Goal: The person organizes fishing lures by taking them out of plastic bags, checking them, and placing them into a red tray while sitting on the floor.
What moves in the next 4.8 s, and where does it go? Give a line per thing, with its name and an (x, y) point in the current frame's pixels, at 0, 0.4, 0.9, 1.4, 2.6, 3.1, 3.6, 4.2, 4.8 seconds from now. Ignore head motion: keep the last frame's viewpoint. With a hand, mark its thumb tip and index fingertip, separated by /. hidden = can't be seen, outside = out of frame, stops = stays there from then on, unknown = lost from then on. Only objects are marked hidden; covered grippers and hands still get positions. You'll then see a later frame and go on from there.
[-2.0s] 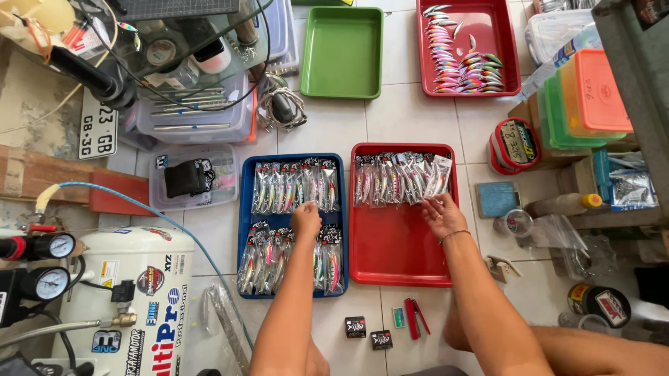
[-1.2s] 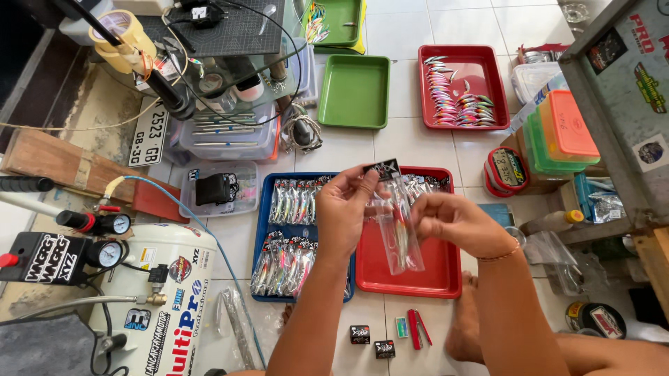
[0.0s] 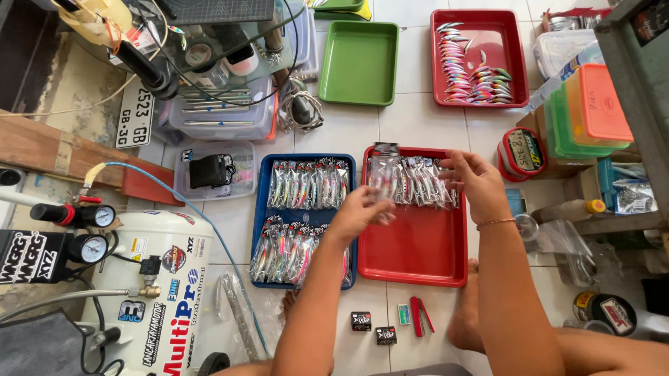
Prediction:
bagged pale green lure: (383, 178) (300, 185) (296, 185) (299, 184) hidden hidden hidden hidden hidden
bagged red-headed white lure: hidden hidden (422, 184) (428, 187) (421, 246) (434, 250) (453, 221) (284, 187) (281, 187)
left hand: (390, 203)/(382, 192) (308, 197)/(295, 194) (300, 208)/(295, 198) (294, 206)/(293, 199) (418, 195)/(415, 187) (421, 196)/(422, 196) (464, 246)/(454, 234) (296, 192)/(287, 189) (289, 208)/(288, 199)
right hand: (455, 151)/(449, 154) (441, 198)/(445, 200) (417, 199)/(429, 200) (420, 198)/(431, 202) (442, 184)/(430, 180) (438, 189)/(435, 192) (447, 178)/(454, 179) (443, 187)/(450, 188) (426, 204)/(432, 205)

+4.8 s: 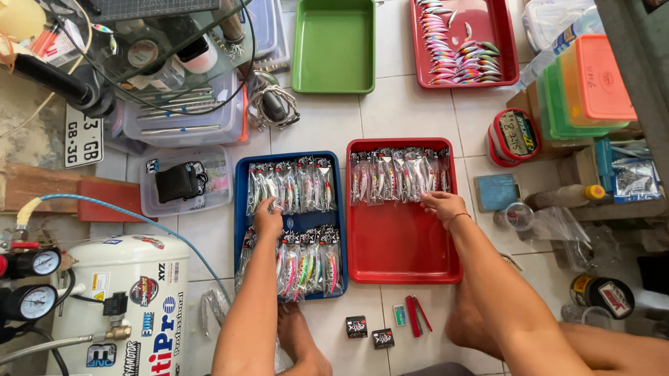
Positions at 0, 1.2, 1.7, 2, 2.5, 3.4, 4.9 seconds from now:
bagged pink and white spotted lure: (416, 175) (413, 270) (418, 247) (429, 195) (290, 184) (294, 184) hidden
bagged silver lure: hidden hidden hidden hidden hidden (429, 178) (412, 268)
left hand: (277, 210)/(274, 200) (411, 206)/(417, 199) (414, 199)/(409, 191) (433, 234)/(427, 220) (302, 198)/(289, 195) (302, 201)/(294, 195) (405, 205)/(408, 196)
right hand: (420, 194)/(427, 194) (437, 193)/(425, 186) (422, 188)/(428, 184) (452, 158)/(458, 158) (431, 179)/(434, 176) (423, 193)/(434, 193) (413, 195)/(416, 199)

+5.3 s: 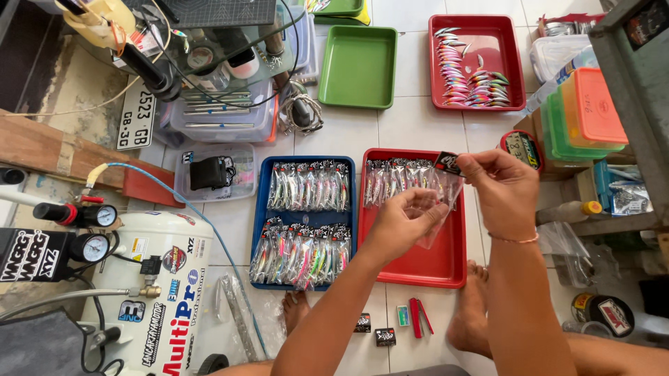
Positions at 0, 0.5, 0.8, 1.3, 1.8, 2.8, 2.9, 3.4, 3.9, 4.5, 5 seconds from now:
bagged silver lure: (439, 201) (323, 173) (282, 187) (270, 189) (270, 187) hidden hidden hidden hidden hidden hidden
bagged black-striped lure: hidden hidden (449, 188) (449, 188) (438, 189) (387, 186) (381, 191) (423, 237) (429, 184) (272, 189) (266, 189)
left hand: (443, 206)/(434, 194) (326, 189)/(318, 178) (277, 200)/(269, 194) (268, 205)/(258, 209) (297, 203)/(288, 206) (373, 163)/(370, 163) (365, 154)/(364, 151) (419, 180)/(416, 176) (429, 209)/(421, 193) (283, 202)/(273, 202) (285, 210)/(280, 207)
right hand: (461, 156)/(466, 156) (449, 170)/(451, 171) (441, 199)/(444, 202) (440, 206)/(448, 205) (435, 205)/(443, 206) (385, 220)/(392, 208) (383, 232)/(392, 219) (425, 177)/(425, 182) (458, 147)/(457, 153) (426, 210)/(435, 212) (430, 216)/(434, 216)

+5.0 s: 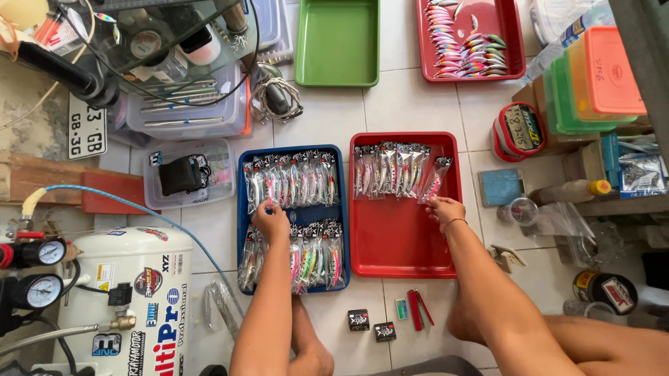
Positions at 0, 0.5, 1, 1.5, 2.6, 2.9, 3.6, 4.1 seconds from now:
bagged pink striped lure: (435, 181) (384, 192) (433, 255) (437, 247) (278, 185) (280, 180) (286, 181) hidden
bagged pink striped lure: hidden hidden hidden hidden (389, 169) (386, 170) (388, 162) (358, 206)
left hand: (277, 206)/(271, 203) (356, 159)/(367, 162) (420, 191)/(425, 179) (431, 196)/(432, 173) (278, 204)/(270, 205) (283, 197)/(277, 201) (338, 164)/(334, 170) (347, 164)/(350, 160)
right hand: (430, 198)/(434, 198) (409, 213)/(409, 212) (434, 177)/(431, 177) (436, 175)/(438, 182) (393, 189)/(392, 196) (389, 186)/(388, 192) (401, 184)/(406, 185) (403, 165)/(382, 174)

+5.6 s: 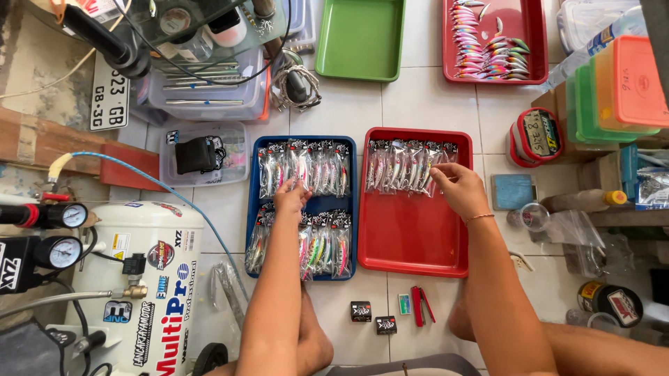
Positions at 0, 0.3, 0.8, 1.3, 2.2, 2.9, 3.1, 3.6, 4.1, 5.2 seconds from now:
bagged olive and yellow lure: hidden hidden (414, 168) (421, 188) (406, 189) (431, 236) (448, 230) (405, 178) (300, 168) (305, 168)
left hand: (298, 182)/(290, 181) (292, 184)/(283, 191) (314, 186)/(312, 190) (345, 180)/(346, 182) (382, 168)/(379, 173) (437, 170)/(434, 166) (442, 173)/(442, 165) (405, 200)/(398, 189) (299, 185)/(296, 184) (303, 183)/(299, 183)
right hand: (434, 171)/(434, 168) (421, 183)/(423, 180) (418, 187)/(435, 190) (435, 209)/(447, 197) (397, 229)/(412, 221) (441, 173)/(442, 179) (452, 163)/(451, 173) (469, 146)/(470, 147) (436, 206)/(448, 193) (444, 198)/(455, 196)

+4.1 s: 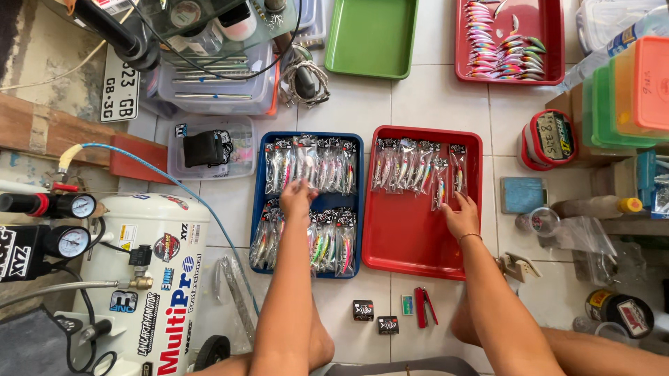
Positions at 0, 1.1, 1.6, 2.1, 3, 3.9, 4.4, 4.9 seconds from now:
bagged red-headed silver lure: (458, 171) (453, 174) (452, 182) (373, 183) (450, 214) (348, 172) stops
bagged multicolored lure: (440, 186) (440, 186) (440, 186) (440, 186) (440, 186) (440, 186) (439, 194) (420, 179)
left hand: (302, 181)/(300, 180) (307, 179)/(303, 179) (319, 186)/(315, 188) (347, 141)/(356, 137) (451, 192)/(440, 171) (347, 194)/(339, 190) (354, 198)/(340, 195) (355, 166)/(358, 174)
right hand: (440, 206)/(453, 194) (449, 198)/(461, 197) (450, 195)/(453, 197) (397, 226)/(396, 225) (474, 156)/(477, 162) (433, 208)/(448, 205) (425, 214)/(433, 216) (411, 205)/(421, 199)

